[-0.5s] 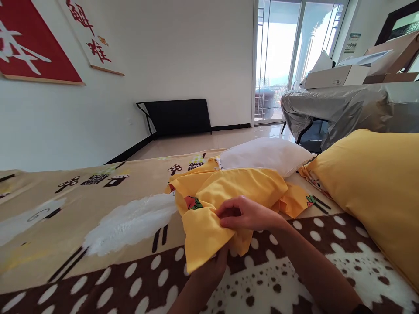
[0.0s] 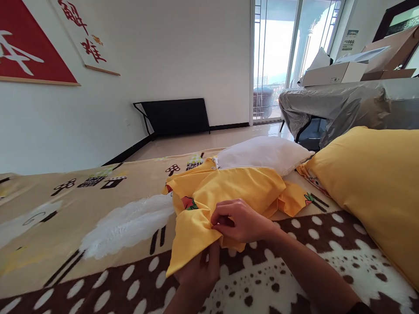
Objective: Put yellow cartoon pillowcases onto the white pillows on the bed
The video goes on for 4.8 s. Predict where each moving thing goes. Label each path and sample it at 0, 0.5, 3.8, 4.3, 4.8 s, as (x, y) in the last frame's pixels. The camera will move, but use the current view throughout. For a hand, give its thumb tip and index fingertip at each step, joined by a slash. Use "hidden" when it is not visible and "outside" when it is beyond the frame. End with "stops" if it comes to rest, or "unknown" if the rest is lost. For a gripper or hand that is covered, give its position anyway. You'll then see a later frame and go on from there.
right hand: (215, 228)/(215, 231) (213, 227)/(210, 232) (214, 227)/(224, 224) (214, 226)/(221, 226) (219, 208)/(222, 212)

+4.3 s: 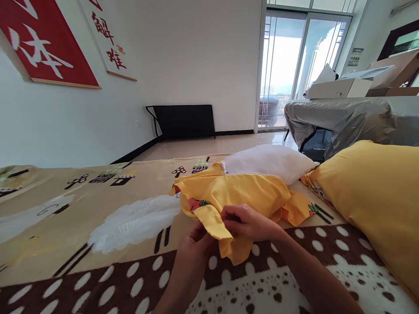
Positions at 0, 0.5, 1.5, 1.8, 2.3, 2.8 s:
left hand: (224, 230)/(220, 214) (199, 219)/(203, 208) (215, 224)/(217, 215) (218, 223)/(219, 223) (227, 236)/(221, 225) (213, 223)/(215, 231)
right hand: (223, 226)/(229, 227) (227, 210)/(229, 214) (219, 230)/(226, 230) (224, 224)/(228, 222) (223, 224)/(226, 222) (216, 235)/(218, 238)

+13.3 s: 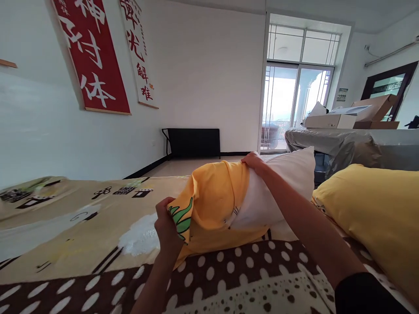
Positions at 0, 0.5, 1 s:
yellow cartoon pillowcase: (213, 205) (201, 205) (210, 205)
white pillow: (267, 199) (268, 197) (286, 204)
right hand: (241, 162)/(245, 161) (264, 153)/(265, 151) (276, 176)/(272, 175)

